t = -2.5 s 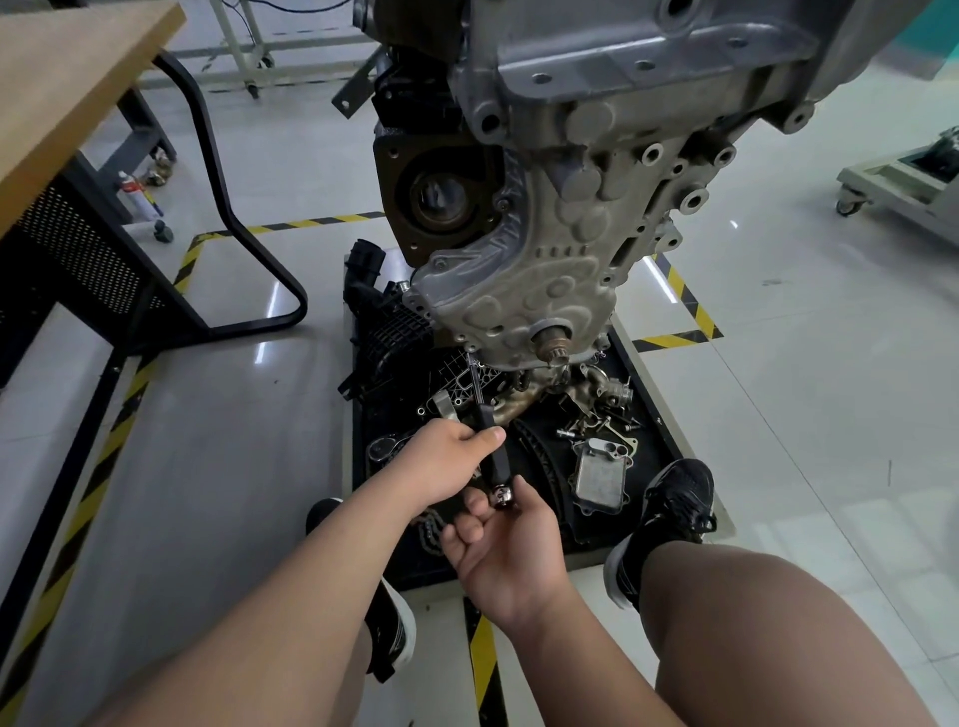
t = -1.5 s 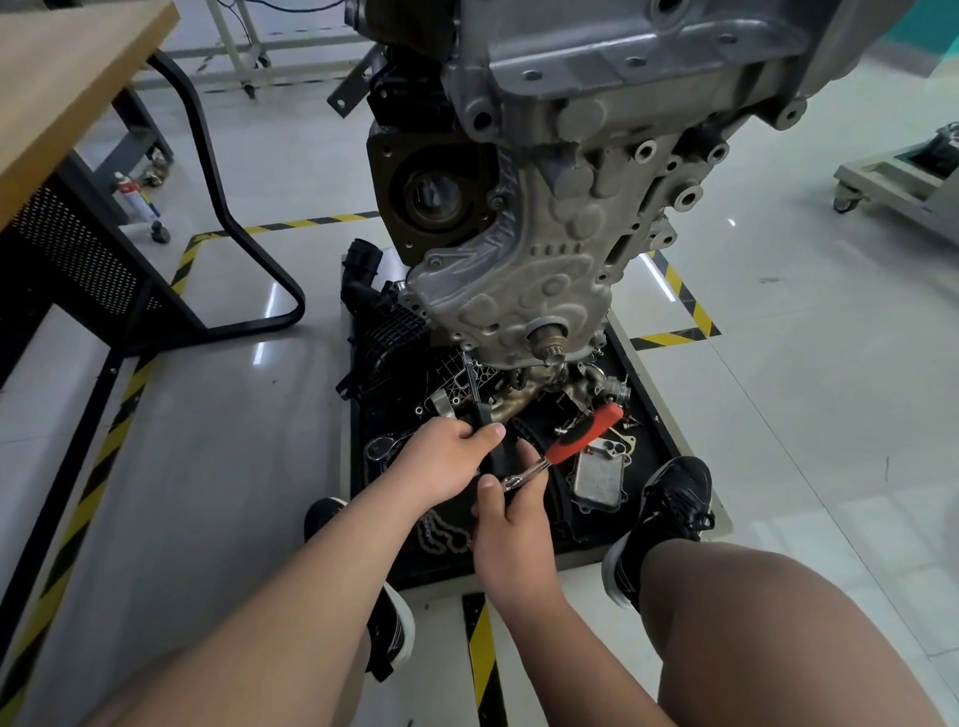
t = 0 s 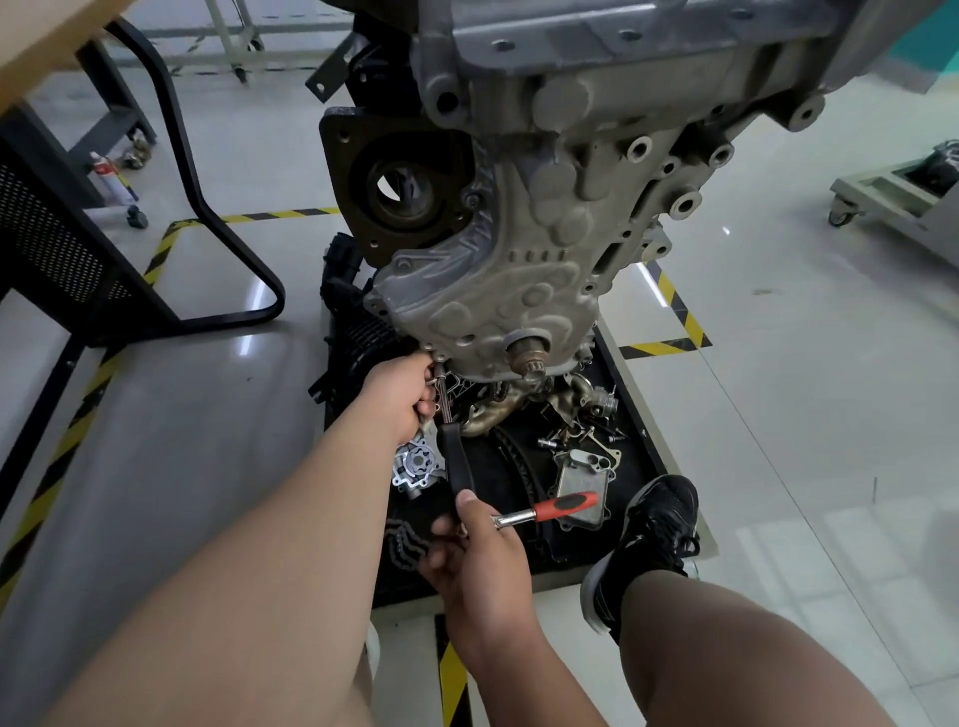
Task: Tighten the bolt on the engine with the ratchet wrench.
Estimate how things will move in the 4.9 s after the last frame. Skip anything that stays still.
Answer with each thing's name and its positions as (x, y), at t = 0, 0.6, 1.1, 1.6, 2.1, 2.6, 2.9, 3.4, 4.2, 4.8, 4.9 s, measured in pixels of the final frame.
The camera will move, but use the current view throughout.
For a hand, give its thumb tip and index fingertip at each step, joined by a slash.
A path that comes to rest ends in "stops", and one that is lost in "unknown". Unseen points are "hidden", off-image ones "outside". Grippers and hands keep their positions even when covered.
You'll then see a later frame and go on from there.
red-handled ratchet wrench with extension: (502, 520) (495, 527) (458, 525) (445, 527) (449, 528) (498, 520) (500, 506) (468, 520) (470, 522) (505, 498) (514, 501)
left hand: (430, 359)/(429, 367) (434, 355)/(426, 368) (437, 357)/(429, 366) (437, 356)/(447, 368) (439, 360)/(447, 367) (438, 360)/(448, 367) (437, 357)/(447, 369) (452, 494)/(445, 539) (475, 453)/(450, 490) (479, 441)/(443, 485) (479, 441)/(452, 487)
right hand: (453, 497)/(447, 511) (444, 488)/(434, 510) (466, 483)/(432, 517) (448, 486)/(421, 530) (452, 483)/(424, 527) (442, 507)/(455, 485) (448, 501)/(462, 471) (462, 493)/(434, 511) (460, 506)/(432, 522) (461, 497)/(475, 472) (464, 495)/(456, 493)

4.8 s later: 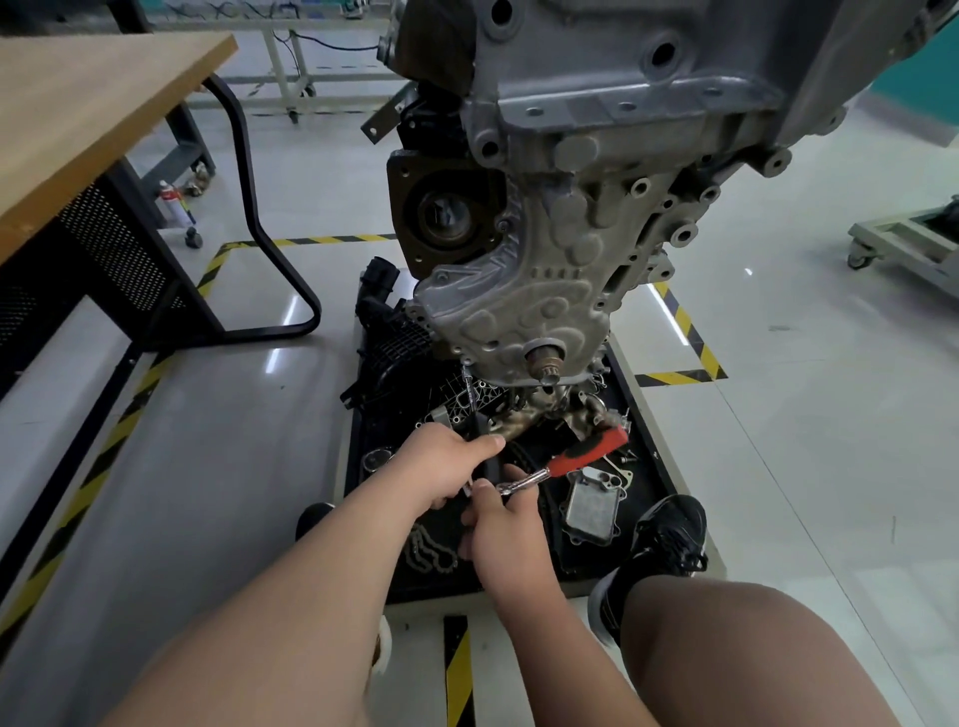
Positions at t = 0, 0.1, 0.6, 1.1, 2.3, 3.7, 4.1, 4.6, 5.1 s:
red-handled ratchet wrench with extension: (518, 484) (526, 487) (486, 499) (484, 499) (478, 497) (476, 498) (484, 497) (518, 499) (524, 485)
right hand: (479, 479)/(492, 461) (483, 477)/(475, 477) (483, 483)/(461, 499) (481, 483)/(454, 498) (481, 488)/(445, 494) (481, 490)/(447, 502) (486, 484)/(450, 498) (486, 484)/(464, 490) (493, 479)/(492, 466)

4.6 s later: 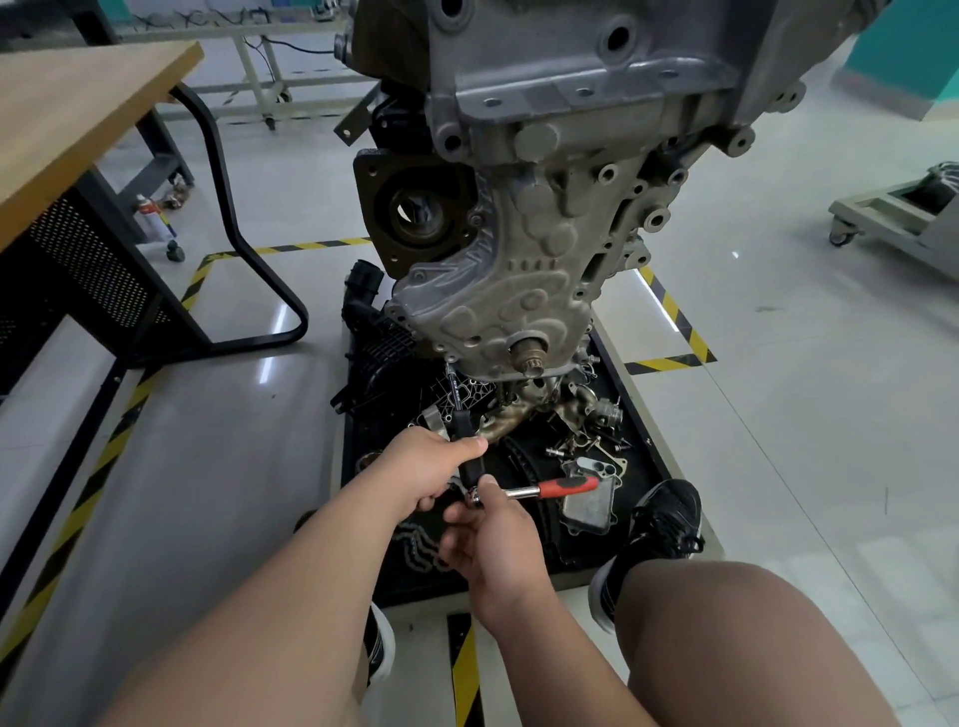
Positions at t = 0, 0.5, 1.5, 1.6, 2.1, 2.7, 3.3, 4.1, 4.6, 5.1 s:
red-handled ratchet wrench with extension: (509, 493) (515, 479) (508, 478) (514, 484) (474, 488) (510, 492) (499, 472) (481, 491) (505, 480) (506, 480)
right hand: (476, 480)/(454, 488) (482, 475)/(482, 462) (469, 476)/(484, 449) (480, 479)/(477, 473) (479, 471)/(436, 495) (477, 475)/(449, 483) (467, 476)/(481, 435) (488, 474)/(442, 495) (475, 473)/(479, 449) (479, 474)/(479, 489)

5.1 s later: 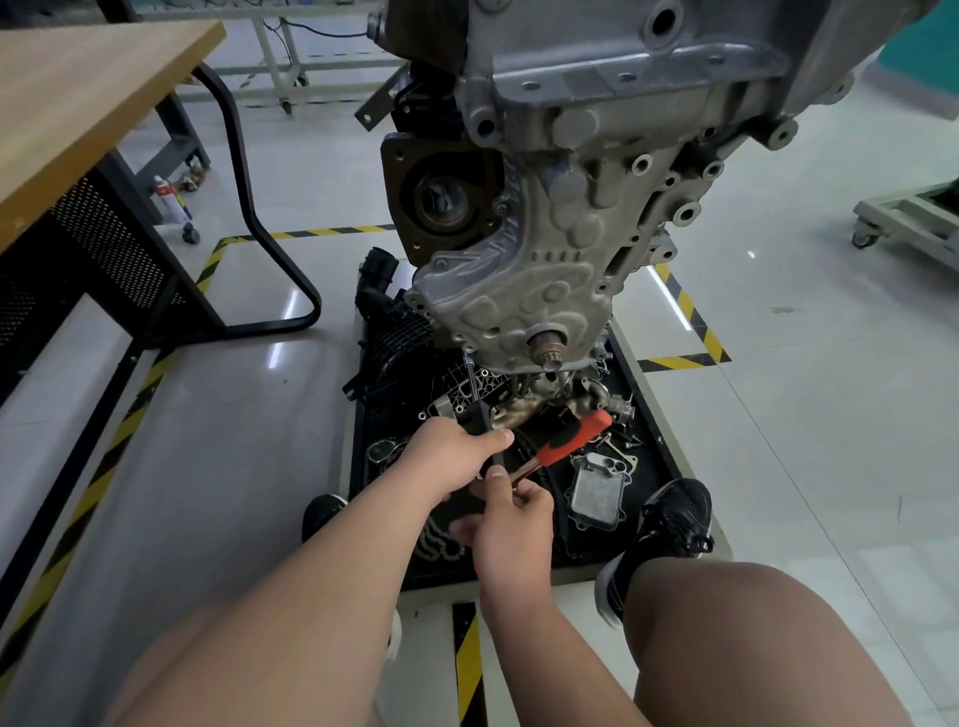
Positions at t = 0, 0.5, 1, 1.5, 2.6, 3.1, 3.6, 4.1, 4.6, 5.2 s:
red-handled ratchet wrench with extension: (521, 472) (515, 480) (515, 475) (525, 481) (519, 474) (521, 483) (526, 481) (524, 482) (664, 476) (747, 431)
left hand: (506, 429)/(478, 461) (494, 435)/(468, 465) (498, 431)/(476, 466) (496, 422)/(478, 460) (494, 427)/(466, 460) (492, 427)/(461, 458) (494, 425)/(463, 457) (485, 419)/(469, 463) (503, 422)/(529, 429) (624, 385)/(633, 412)
right hand: (495, 465)/(494, 481) (486, 468)/(482, 492) (479, 475)/(482, 472) (499, 462)/(480, 478) (482, 468)/(483, 477) (488, 470)/(477, 488) (495, 462)/(479, 482) (473, 458)/(467, 451) (609, 470)/(604, 461) (690, 425)/(678, 413)

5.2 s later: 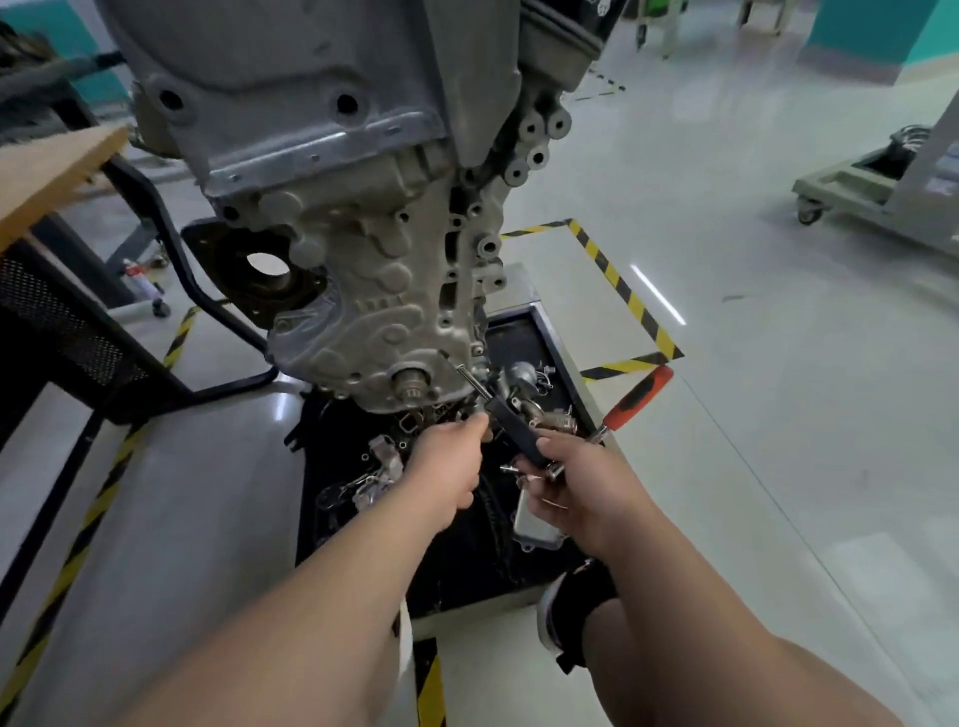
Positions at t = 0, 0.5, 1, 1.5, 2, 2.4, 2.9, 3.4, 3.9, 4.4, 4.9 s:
red-handled ratchet wrench with extension: (587, 442) (589, 459) (569, 455) (564, 464) (565, 467) (563, 463) (560, 467) (557, 479) (540, 468) (511, 466) (526, 469)
left hand: (477, 411)/(492, 436) (491, 379)/(504, 392) (480, 372)/(498, 388) (479, 384)/(499, 392) (482, 383)/(501, 392) (487, 381)/(504, 391) (501, 396)/(498, 421) (506, 431)/(501, 454) (501, 423)/(483, 447) (506, 428)/(494, 454) (491, 420)/(491, 442)
right hand: (534, 444)/(523, 433) (535, 450)/(524, 441) (515, 445)/(512, 433) (511, 451)/(508, 440) (512, 455)/(506, 442) (524, 451)/(520, 437) (526, 439)/(499, 451) (516, 452)/(486, 453) (505, 442)/(474, 461) (487, 457)/(481, 451) (484, 459)/(474, 467)

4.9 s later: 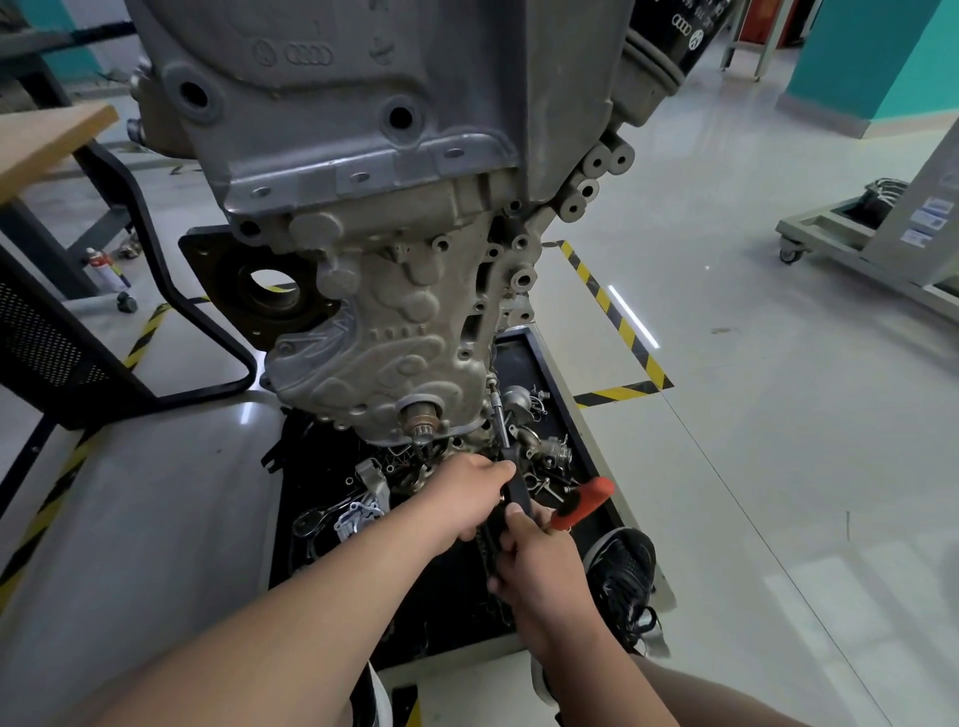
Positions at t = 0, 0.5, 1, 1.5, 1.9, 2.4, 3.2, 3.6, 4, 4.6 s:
red-handled ratchet wrench with extension: (547, 519) (549, 517) (613, 495) (661, 497) (685, 492) (679, 498) (642, 481) (611, 472) (622, 473) (612, 471)
left hand: (508, 461)/(507, 486) (474, 446)/(492, 439) (502, 416)/(518, 414) (505, 382)/(524, 385) (507, 357)/(523, 369) (511, 357)/(521, 376) (498, 341)/(522, 340) (497, 338)/(525, 345) (537, 399)/(529, 429) (548, 402)/(558, 416)
right hand: (503, 507)/(494, 516) (496, 507)/(505, 534) (561, 482)/(559, 506) (597, 473)/(602, 522) (626, 472)/(630, 523) (626, 479)/(628, 530) (587, 452)/(549, 461) (561, 440)/(545, 467) (563, 439)/(525, 449) (566, 456)/(560, 467)

